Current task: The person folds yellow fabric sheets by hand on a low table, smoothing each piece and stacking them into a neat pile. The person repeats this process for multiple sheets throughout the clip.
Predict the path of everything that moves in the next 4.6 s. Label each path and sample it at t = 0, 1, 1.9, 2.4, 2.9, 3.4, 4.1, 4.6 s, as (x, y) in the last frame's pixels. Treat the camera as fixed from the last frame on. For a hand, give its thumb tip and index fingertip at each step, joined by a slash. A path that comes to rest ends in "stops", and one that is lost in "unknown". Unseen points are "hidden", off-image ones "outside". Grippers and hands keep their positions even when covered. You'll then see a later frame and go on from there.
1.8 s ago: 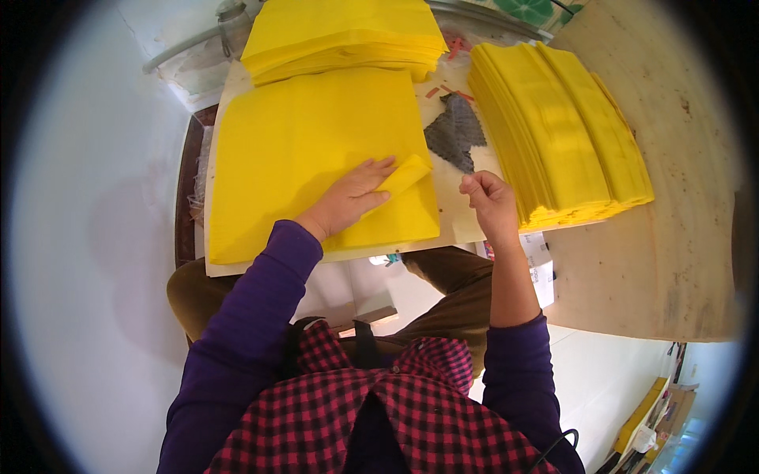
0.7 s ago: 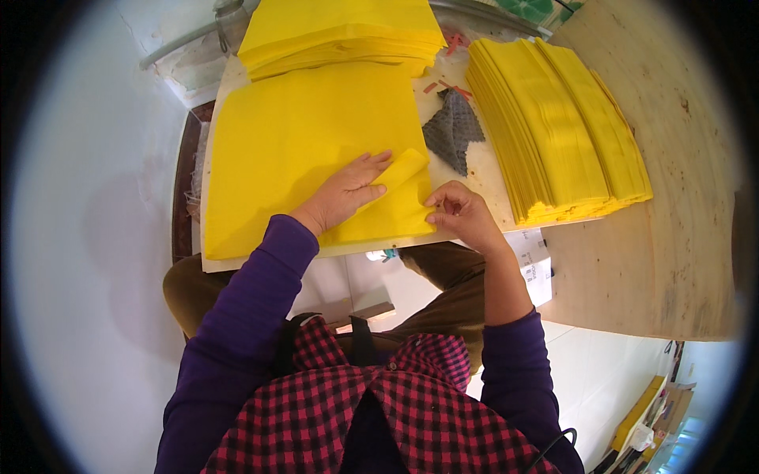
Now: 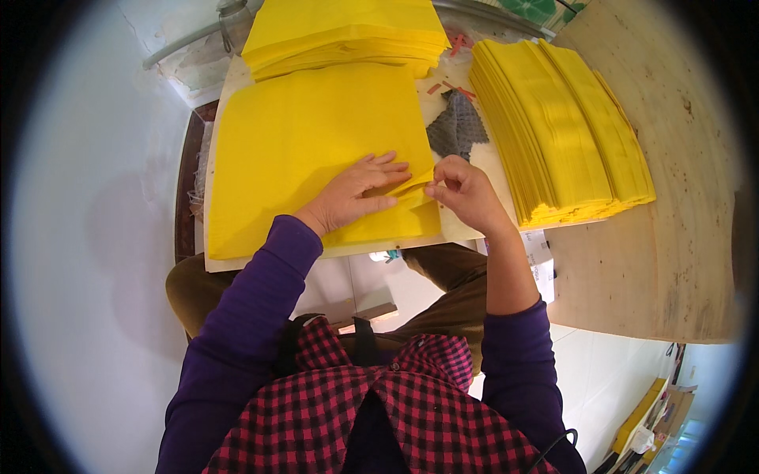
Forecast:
left hand: (396, 205)/(406, 176) (386, 212)/(404, 175) (384, 205)/(401, 173) (382, 203)/(399, 167) (383, 203)/(400, 168) (389, 207)/(405, 174) (376, 206)/(405, 168) (376, 205)/(403, 169)
right hand: (428, 190)/(436, 187) (427, 180)/(432, 179) (432, 218)/(434, 210) (454, 161)/(463, 156) (443, 206)/(444, 195) (431, 202)/(437, 197) (439, 197)/(441, 185) (431, 214)/(434, 209)

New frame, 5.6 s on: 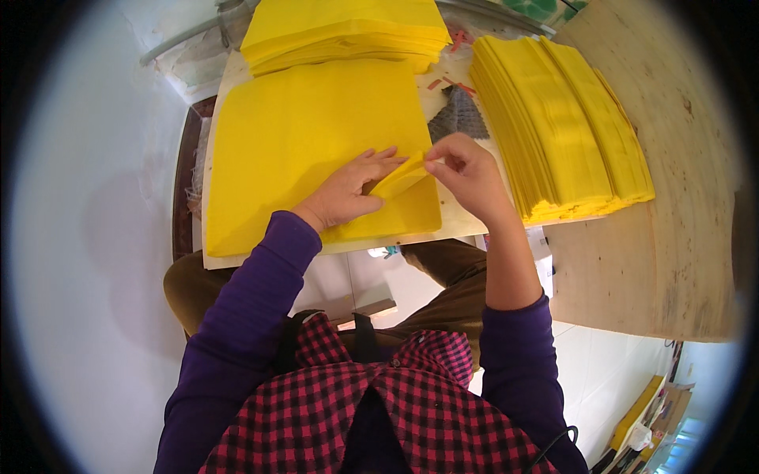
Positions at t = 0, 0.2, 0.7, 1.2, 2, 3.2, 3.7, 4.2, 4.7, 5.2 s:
left hand: (380, 203)/(404, 165) (376, 199)/(406, 163) (376, 199)/(403, 160) (374, 199)/(398, 158) (377, 200)/(403, 160) (391, 198)/(405, 164) (384, 195)/(393, 154) (383, 196)/(395, 152) (388, 197)/(404, 168) (389, 195)/(405, 167)
right hand: (428, 171)/(432, 164) (436, 211)/(437, 198) (444, 193)/(447, 189) (461, 157)/(464, 160) (435, 206)/(440, 202) (430, 173)/(423, 173) (440, 201)/(439, 192) (433, 211)/(437, 208) (428, 183)/(434, 181) (426, 182)/(429, 183)

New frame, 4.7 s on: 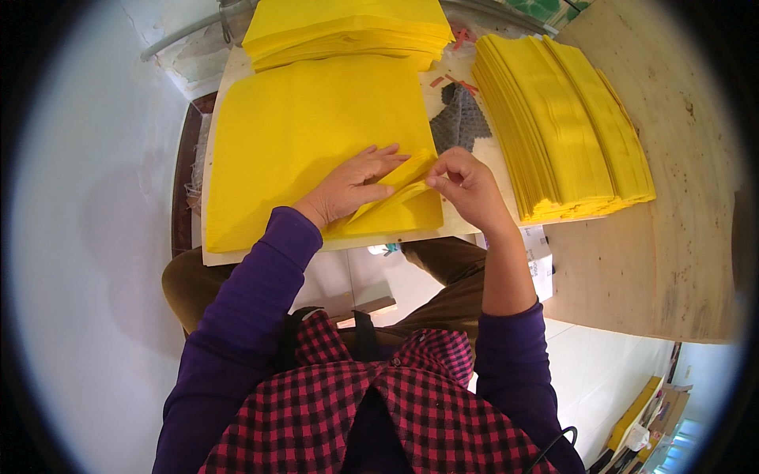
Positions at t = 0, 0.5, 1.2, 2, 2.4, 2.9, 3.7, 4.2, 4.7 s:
yellow fabric sheets: (321, 148) (322, 148) (322, 143) (311, 139) (311, 133) (302, 128) stops
left hand: (390, 194)/(406, 166) (390, 192)/(407, 164) (398, 195)/(411, 165) (356, 210)/(367, 161) (239, 235)/(240, 184) (227, 195)/(230, 188) (220, 186)/(226, 180) (224, 189)/(229, 181) (231, 199)/(229, 181)
right hand: (430, 180)/(436, 178) (428, 180)/(431, 181) (429, 204)/(438, 157) (434, 179)/(427, 169) (435, 166)/(431, 160) (442, 160)/(437, 156) (441, 151)/(438, 146) (440, 156)/(437, 149) (435, 160)/(435, 146)

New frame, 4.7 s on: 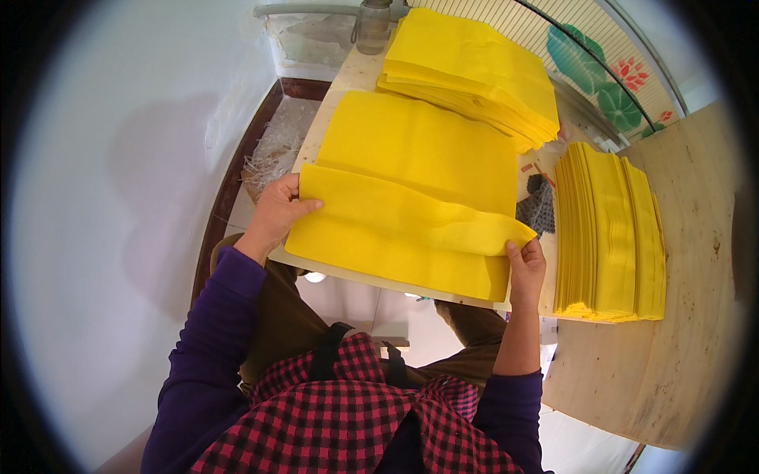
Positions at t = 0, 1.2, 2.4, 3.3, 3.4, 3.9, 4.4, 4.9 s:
left hand: (321, 203)/(323, 184) (318, 196)/(321, 192) (305, 185)/(315, 187) (312, 222)/(319, 199) (313, 230)/(321, 201) (307, 203)/(308, 194) (308, 182)/(315, 173) (312, 181)/(320, 174)
right hand: (510, 241)/(513, 228) (522, 237)/(538, 228) (441, 290)/(448, 275) (504, 258)/(510, 249) (504, 256)/(510, 248) (512, 246)/(516, 240) (520, 236)/(518, 230) (510, 227)/(510, 222)

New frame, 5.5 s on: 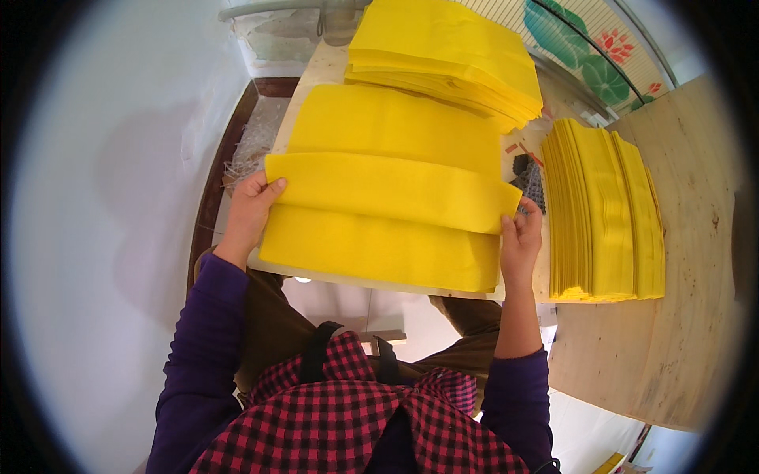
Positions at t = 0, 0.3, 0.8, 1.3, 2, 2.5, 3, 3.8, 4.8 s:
left hand: (284, 180)/(292, 175) (284, 178)/(292, 172) (284, 180)/(280, 158) (285, 185)/(279, 161) (288, 189)/(276, 153) (287, 187)/(277, 154) (286, 185)/(279, 154) (386, 202)/(372, 160) (326, 195)/(305, 155)
right hand: (504, 218)/(515, 201) (498, 218)/(510, 201) (499, 228)/(511, 213) (494, 228)/(507, 210) (502, 220)/(519, 199) (315, 197)/(342, 157) unknown

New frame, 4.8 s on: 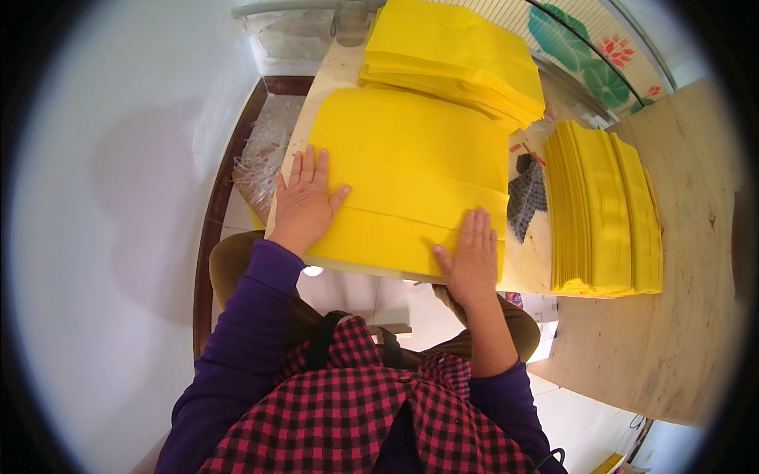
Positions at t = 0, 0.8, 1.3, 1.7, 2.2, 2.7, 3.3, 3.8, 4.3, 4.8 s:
yellow fabric sheets: (408, 159) (409, 157) (408, 153) (406, 169) (400, 178) (401, 176) (401, 175) (401, 195) (399, 209) (395, 207)
left hand: (342, 188)/(321, 151) (291, 204)/(305, 202) (290, 173)/(298, 166) (284, 187)/(288, 165) (298, 155)/(302, 150) (311, 126)/(315, 122) (312, 127)/(315, 127) (297, 156)/(305, 148) (296, 179)/(300, 173) (298, 182)/(302, 177)
right hand: (436, 246)/(475, 213) (522, 246)/(500, 244) (507, 224)/(502, 231) (515, 240)/(510, 246) (511, 207)/(505, 205) (502, 170)/(501, 168) (498, 169)/(498, 169) (507, 186)/(504, 181) (495, 213)/(499, 202) (498, 214)/(500, 204)

